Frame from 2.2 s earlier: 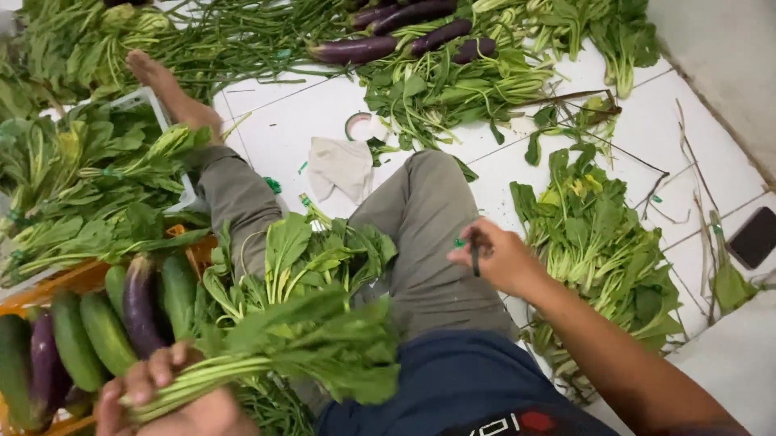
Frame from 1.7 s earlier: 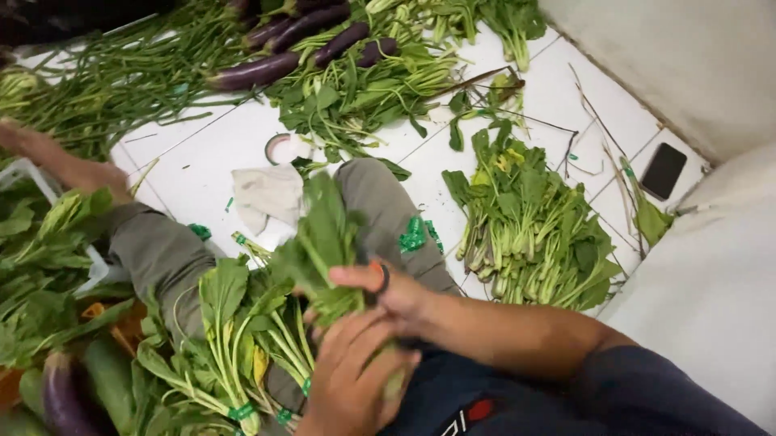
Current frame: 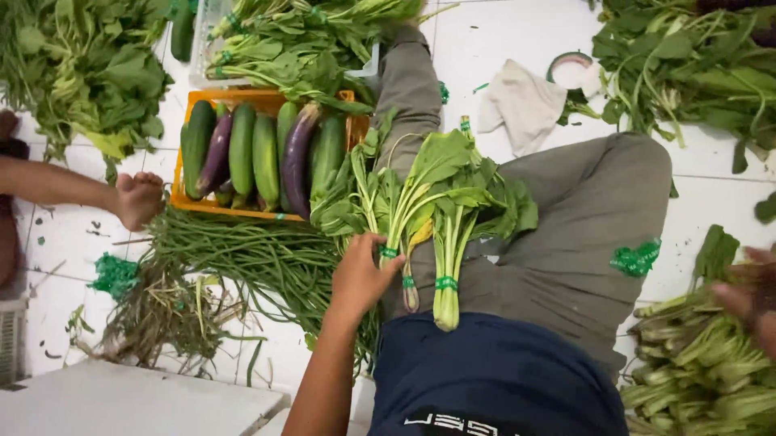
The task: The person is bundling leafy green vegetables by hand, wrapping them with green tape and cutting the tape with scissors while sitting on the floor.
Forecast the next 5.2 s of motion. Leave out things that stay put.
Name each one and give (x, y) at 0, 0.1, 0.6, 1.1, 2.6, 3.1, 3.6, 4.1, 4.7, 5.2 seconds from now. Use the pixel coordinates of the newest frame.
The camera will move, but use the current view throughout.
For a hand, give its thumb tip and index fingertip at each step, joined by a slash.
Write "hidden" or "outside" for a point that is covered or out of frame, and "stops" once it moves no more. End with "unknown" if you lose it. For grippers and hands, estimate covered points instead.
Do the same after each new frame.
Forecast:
black scissors with orange-trimmed handles: (761, 303) (712, 288) (559, 303) (497, 347) (579, 340) (518, 351) (510, 336) (596, 317) (579, 276) (588, 264)
leafy greens with a pale round base: (415, 200) (406, 199) (378, 217) (399, 283) (458, 280) (447, 281) (452, 285) (456, 296) (500, 306) (510, 313)
strip of green tape: (388, 252) (383, 253) (342, 235) (387, 258) (455, 255) (447, 265) (457, 277) (462, 273) hidden hidden
left hand: (401, 261)/(381, 243) (396, 266)/(379, 246) (352, 248)/(344, 220) (378, 235)/(420, 218) (432, 213)/(473, 228) (445, 215)/(496, 233) (468, 236)/(508, 243) (458, 230)/(497, 234) (509, 266)/(520, 240) (525, 276)/(522, 244)
right hand: (721, 293)/(750, 250) (672, 292)/(701, 244) (527, 341)/(538, 278) (478, 406)/(470, 318) (545, 390)/(547, 314) (522, 422)/(494, 345) (503, 396)/(501, 329) (531, 351)/(578, 303) (522, 294)/(564, 253) (526, 285)/(561, 248)

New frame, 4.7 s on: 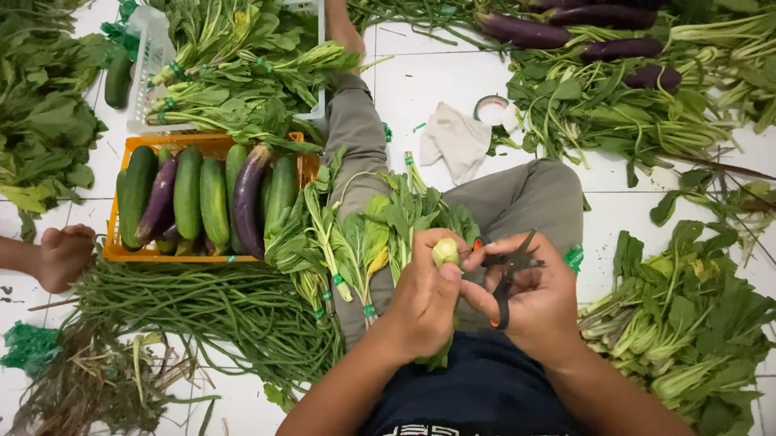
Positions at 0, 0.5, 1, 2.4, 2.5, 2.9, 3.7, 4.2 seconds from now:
black scissors with orange-trimmed handles: (509, 269) (515, 260) (516, 280) (612, 260) (616, 261) (603, 264) (619, 267) (603, 264)
leafy greens with a pale round base: (443, 285) (447, 286) (427, 302) (387, 300) (389, 297) (379, 297) (377, 298) (382, 294)
strip of green tape: hidden hidden (458, 283) (580, 259) (583, 259) (578, 261) (578, 262) (570, 264)
left hand: (451, 266)/(458, 244) (466, 273)/(460, 247) (448, 275)/(428, 239) (341, 230)/(356, 232) (330, 230)/(346, 232) (325, 232)/(340, 232) (319, 229)/(337, 230) (369, 227)/(375, 230)
right hand: (467, 292)/(494, 252) (470, 286)/(493, 249) (474, 300)/(499, 264) (576, 283)/(590, 255) (583, 283)/(596, 257) (580, 275)/(593, 259) (588, 283)/(596, 256) (579, 277)/(589, 258)

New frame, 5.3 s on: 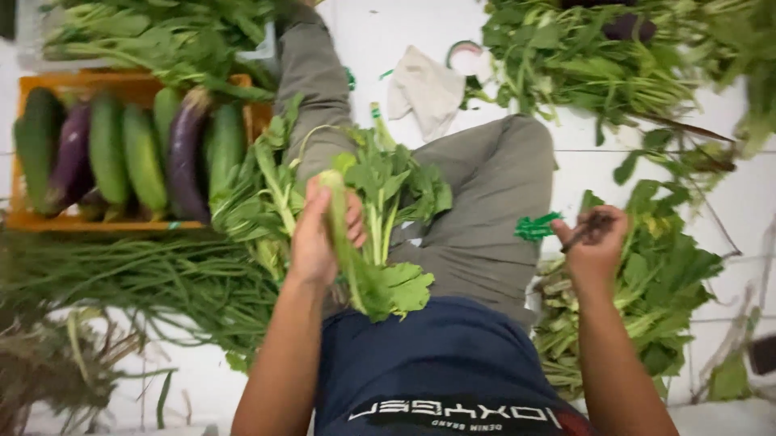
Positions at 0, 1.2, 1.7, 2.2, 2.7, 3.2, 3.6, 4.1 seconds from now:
black scissors with orange-trimmed handles: (588, 228) outside (694, 237) (639, 235) (591, 215) (489, 295) (464, 318) (466, 315)
leafy greens with a pale round base: (358, 260) outside (753, 217) (601, 217) stops
thick long-stemmed bunch of greens: (388, 206) (388, 206) (388, 206) (388, 206) (380, 215) (360, 195) (400, 178) (408, 185)
strip of green tape: (384, 277) (384, 277) (384, 277) (384, 277) (377, 265) (376, 239) (408, 243) (415, 251)
left hand: (323, 183)/(338, 177) (380, 267)/(369, 223) (315, 245)/(296, 207) (338, 244)/(313, 228) (384, 276)/(364, 281) (410, 266)/(376, 232) (422, 282)/(389, 224) (430, 293)/(393, 228)
right hand: (554, 222)/(598, 211) (720, 217)/outside (579, 250)/(609, 242) (615, 223)/(639, 220) (559, 222)/(590, 177) (483, 351)/(465, 275) (461, 361)/(462, 321) (463, 352)/(466, 316)

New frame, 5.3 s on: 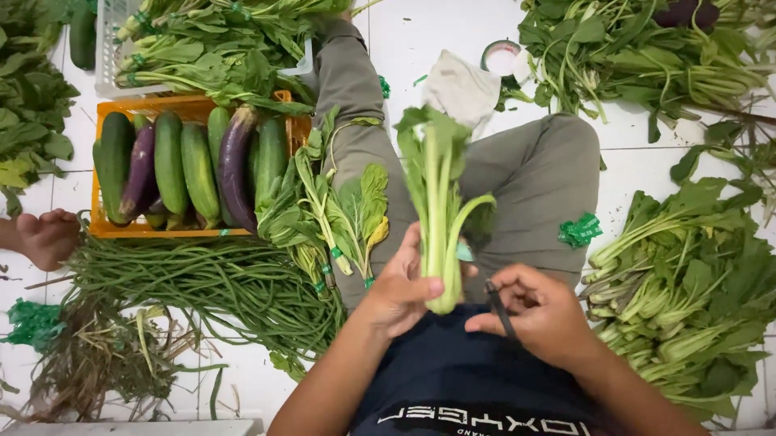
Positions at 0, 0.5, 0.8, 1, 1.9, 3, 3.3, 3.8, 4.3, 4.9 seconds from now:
black scissors with orange-trimmed handles: (500, 309) (512, 308) (531, 289) (606, 265) (593, 283) (626, 241) (629, 243) (688, 237) (539, 238) outside
thick long-stemmed bunch of greens: (436, 208) (408, 211) (394, 223) (382, 222) (382, 218) (380, 216) (381, 216) (397, 215) (552, 207) outside
strip of green tape: (464, 251) (456, 254) (469, 247) (546, 207) (594, 238) hidden hidden hidden hidden hidden
left hand: (442, 290)/(440, 223) (428, 275)/(437, 227) (368, 282)/(417, 216) (358, 284)/(399, 219) (360, 275)/(396, 229) (362, 275)/(399, 233) (363, 273)/(399, 231) (413, 276)/(436, 235) (489, 311)/(489, 269) (409, 270)/(406, 230)
right hand: (476, 330)/(492, 298) (487, 326)/(503, 294) (505, 315)/(521, 283) (577, 284)/(598, 262) (588, 293)/(585, 294) (600, 241)/(622, 232) (603, 244)/(620, 231) (664, 224)/(683, 219) (494, 237)/(509, 219) (749, 222)/outside

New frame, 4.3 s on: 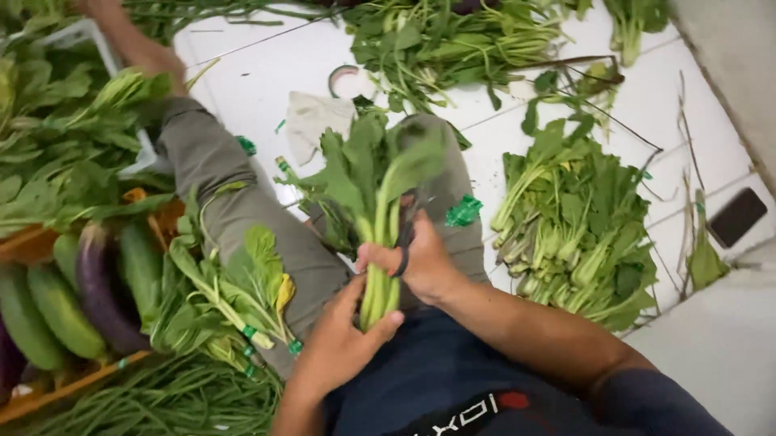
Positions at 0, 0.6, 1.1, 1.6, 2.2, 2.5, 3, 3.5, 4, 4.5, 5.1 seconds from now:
black scissors with orange-trimmed handles: (405, 236) (586, 147) (551, 178) (521, 170) (465, 196) (423, 304) (388, 342) (382, 331) (387, 280) (389, 267) (404, 250)
thick long-stemmed bunch of greens: (378, 218) (665, 86) (540, 148) (407, 228) stops
greens with a yellow leaf: (267, 279) (267, 279) (267, 279) (267, 279) (250, 264) (291, 207) (297, 205) (281, 223) (291, 233) (340, 213) (259, 232)
thin sprig of greens: (218, 300) (218, 300) (218, 300) (207, 293) (191, 293) stops
strip of green tape: (295, 348) (295, 348) (295, 348) (295, 348) (267, 324) (309, 299) (336, 295) (336, 297) (350, 300) (364, 291) (367, 288)
left hand: (392, 321)/(381, 279) (311, 311)/(296, 272) (290, 309)/(245, 299) (271, 323)/(222, 328) (268, 327)/(253, 315) (319, 335)/(286, 289) (343, 332)/(302, 286) (346, 328)/(307, 301) (363, 334)/(318, 302) (348, 325)/(333, 270) (331, 316)/(329, 291)
right hand: (365, 252)/(373, 230) (565, 150)/(602, 135) (532, 178)/(562, 166) (505, 163)/(515, 148) (448, 219)/(445, 167) (421, 352)/(423, 310) (412, 394)/(394, 342) (393, 375)/(388, 327) (371, 318)/(376, 261) (372, 302)/(381, 265) (378, 288)/(386, 246)

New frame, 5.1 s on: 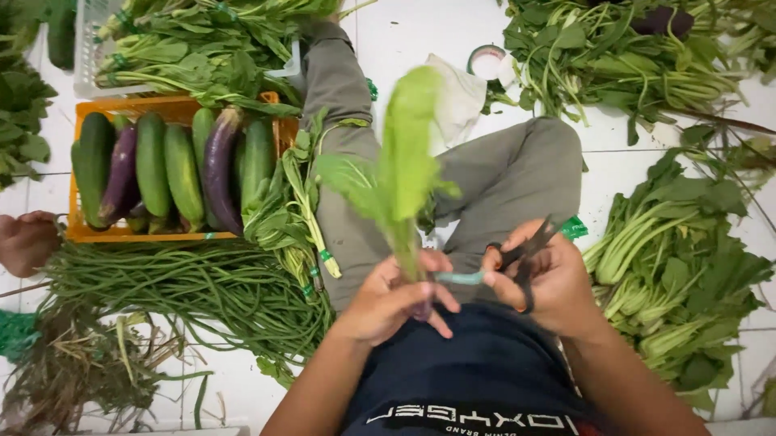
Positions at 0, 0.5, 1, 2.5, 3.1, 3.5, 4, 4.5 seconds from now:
black scissors with orange-trimmed handles: (524, 257) (652, 214) (565, 259) (666, 222) (485, 346) (483, 343) (484, 318) (499, 318)
greens with a yellow leaf: (400, 188) (320, 201) (414, 188) (602, 209) stops
thin sprig of greens: (308, 216) (308, 216) (308, 216) (336, 214) (398, 241) (403, 242) (416, 247) (400, 241)
strip of green tape: (461, 277) (628, 207) hidden hidden hidden hidden hidden hidden
left hand: (432, 288)/(436, 265) (359, 279)/(358, 268) (437, 276)/(441, 248) (358, 257)/(327, 213) (409, 278)/(401, 222) (416, 281)/(404, 224) (439, 293)/(424, 240) (415, 272)/(395, 226)
right hand: (483, 281)/(506, 246) (642, 222)/(672, 202) (533, 268)/(547, 238) (644, 209)/(680, 186) (484, 407)/(473, 349) (489, 398)/(481, 347) (489, 361)/(476, 325) (488, 374)/(476, 316)

